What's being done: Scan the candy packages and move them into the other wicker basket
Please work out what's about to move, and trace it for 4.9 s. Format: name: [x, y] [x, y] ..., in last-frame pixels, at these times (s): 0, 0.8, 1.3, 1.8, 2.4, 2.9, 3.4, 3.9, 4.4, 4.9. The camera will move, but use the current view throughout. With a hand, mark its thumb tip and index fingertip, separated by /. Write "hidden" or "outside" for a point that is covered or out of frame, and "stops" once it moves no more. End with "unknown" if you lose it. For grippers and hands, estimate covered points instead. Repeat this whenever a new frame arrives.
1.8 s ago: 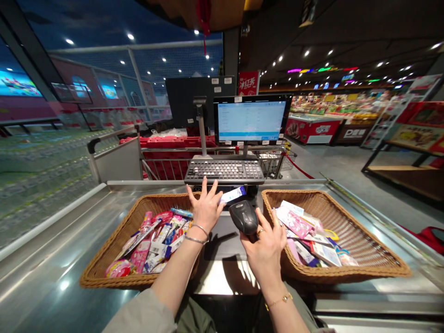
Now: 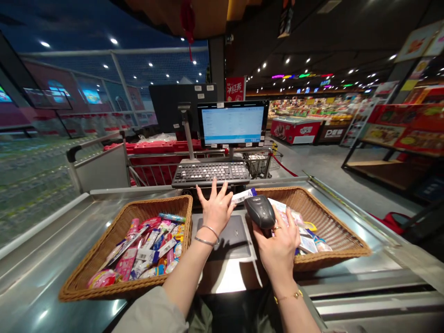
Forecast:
black handheld barcode scanner: [260, 211] [299, 211] [317, 214] [316, 213] [273, 210] [241, 208] [209, 213] [196, 211] [189, 214] [191, 214]
white and blue candy pack: [243, 196] [265, 203] [293, 228] stops
left hand: [235, 202]/[235, 196] [255, 205]/[257, 199] [266, 213]/[273, 209] [271, 214]/[273, 195] [249, 213]/[244, 193] [220, 214]/[215, 196] [184, 217]/[180, 202] [162, 220]/[157, 210] [162, 228]/[159, 218] [169, 234]/[166, 224]
right hand: [257, 223]/[264, 212] [292, 220]/[304, 214] [307, 220]/[313, 223] [305, 220]/[314, 222] unknown

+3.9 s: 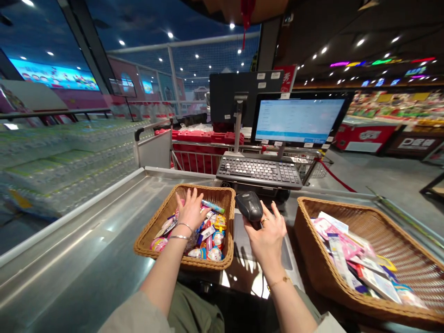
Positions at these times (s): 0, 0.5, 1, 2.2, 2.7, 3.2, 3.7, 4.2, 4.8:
black handheld barcode scanner: [249, 206] [241, 207] [242, 208] [242, 210] [243, 210] [244, 210] [246, 211] [251, 211] [257, 212]
yellow, brown and white candy box: hidden hidden hidden [202, 208] [199, 216] [200, 221] [200, 222] [204, 214] [220, 200]
left hand: [209, 205]/[204, 195] [205, 213]/[202, 203] [209, 220]/[206, 209] [212, 205]/[211, 197] [193, 215]/[197, 204] [193, 227]/[198, 211] [192, 224]/[197, 216] [195, 216]/[200, 210] [211, 206]/[214, 198]
right hand: [249, 218]/[251, 213] [239, 217]/[242, 214] [241, 218]/[244, 215] [242, 221]/[245, 217] [242, 221]/[245, 218] [243, 222]/[245, 220] [246, 223]/[247, 219] [252, 223]/[254, 220] [259, 224]/[259, 223]

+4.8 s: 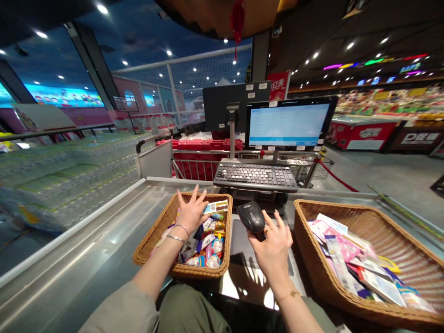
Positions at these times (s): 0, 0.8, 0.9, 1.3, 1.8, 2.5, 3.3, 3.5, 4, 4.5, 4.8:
black handheld barcode scanner: [251, 217] [264, 219] [266, 219] [269, 220] [268, 221] [266, 222] [275, 220] [287, 220] [329, 225] [394, 234] [435, 248]
yellow, brown and white candy box: [216, 207] [244, 200] [247, 201] [254, 200] [255, 200] [255, 200] [261, 198] [266, 198] [288, 202] [317, 212] [331, 221]
left hand: [208, 213]/[211, 205] [237, 208]/[238, 199] [239, 208]/[240, 199] [246, 208]/[246, 199] [248, 209]/[248, 198] [249, 208]/[247, 198] [255, 208]/[253, 198] [261, 209]/[258, 198] [284, 214]/[279, 202] [312, 222]/[308, 208] [326, 229]/[325, 217]
right hand: [253, 229]/[254, 228] [267, 231]/[268, 227] [269, 232]/[270, 228] [274, 236]/[274, 229] [274, 236]/[273, 230] [271, 238]/[271, 230] [281, 236]/[282, 226] [290, 236]/[293, 226] [327, 239]/[335, 233] [379, 245]/[393, 242] [415, 251]/[442, 253]

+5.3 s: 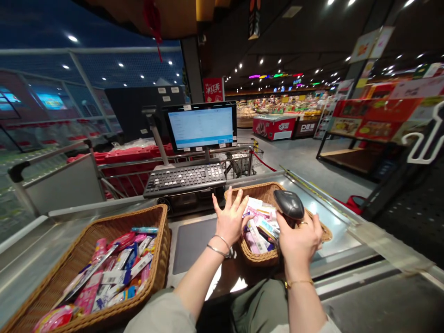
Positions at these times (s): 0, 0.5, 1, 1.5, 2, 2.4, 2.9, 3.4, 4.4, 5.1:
black handheld barcode scanner: [289, 204] [259, 203] [210, 211] [180, 221] [168, 228] [166, 230] [167, 229] [168, 228] [172, 227] [176, 226]
white and blue candy pack: hidden hidden hidden hidden [135, 269] [135, 269] [135, 269] [136, 268] [137, 267] [143, 243]
left hand: [251, 215]/[249, 197] [224, 216]/[219, 197] [191, 226]/[184, 208] [149, 240]/[144, 224] [127, 258]/[126, 241] [123, 269]/[126, 254] [129, 281]/[131, 275] [149, 252]/[147, 253] [120, 280]/[126, 271] [131, 251]/[137, 244]
right hand: [278, 211]/[293, 208] [252, 214]/[264, 207] [207, 224]/[214, 216] [180, 234]/[184, 232] [169, 240]/[173, 237] [166, 242]/[171, 239] [168, 241]/[171, 238] [169, 240]/[173, 237] [173, 239]/[176, 237] [177, 238]/[180, 234]

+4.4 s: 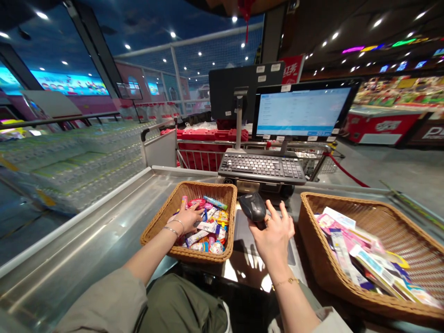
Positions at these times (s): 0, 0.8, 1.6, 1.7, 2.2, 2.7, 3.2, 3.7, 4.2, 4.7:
black handheld barcode scanner: [253, 207] [257, 208] [257, 208] [257, 207] [257, 209] [261, 210] [262, 211] [261, 211] [267, 211] [289, 211]
white and blue candy pack: [207, 227] [217, 210] [224, 193] [225, 191] [238, 189] [248, 189] [251, 188] [254, 187] [260, 187] [275, 186]
left hand: [196, 230]/[200, 225] [208, 212]/[212, 209] [211, 197]/[218, 190] [214, 196]/[219, 189] [227, 195]/[230, 187] [236, 194]/[239, 187] [240, 193]/[242, 185] [241, 193]/[244, 184] [246, 193]/[250, 185] [259, 191]/[262, 183]
right hand: [254, 219]/[255, 218] [258, 220]/[260, 218] [259, 220]/[260, 219] [259, 220]/[261, 219] [260, 222]/[261, 221] [264, 223]/[265, 220] [266, 224]/[266, 220] [266, 226]/[265, 220] [273, 226]/[272, 219] [292, 228]/[293, 219]

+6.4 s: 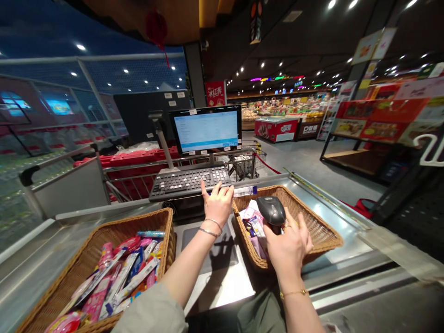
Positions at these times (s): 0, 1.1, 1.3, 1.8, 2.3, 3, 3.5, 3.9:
black handheld barcode scanner: [271, 211] [282, 209] [269, 210] [219, 217] [191, 217] [178, 227] stops
white and blue candy pack: [244, 191] hidden hidden [271, 211] stops
left hand: [233, 194]/[236, 189] [245, 204]/[242, 189] [232, 210]/[227, 193] [197, 228]/[187, 207] [157, 240]/[147, 224] [139, 262]/[136, 246] [146, 280]/[144, 269] [145, 279]/[145, 271]
right hand: [267, 221]/[277, 213] [274, 218]/[286, 213] [262, 220]/[275, 212] [217, 230]/[224, 218] [190, 230]/[195, 224] [179, 239]/[182, 233] stops

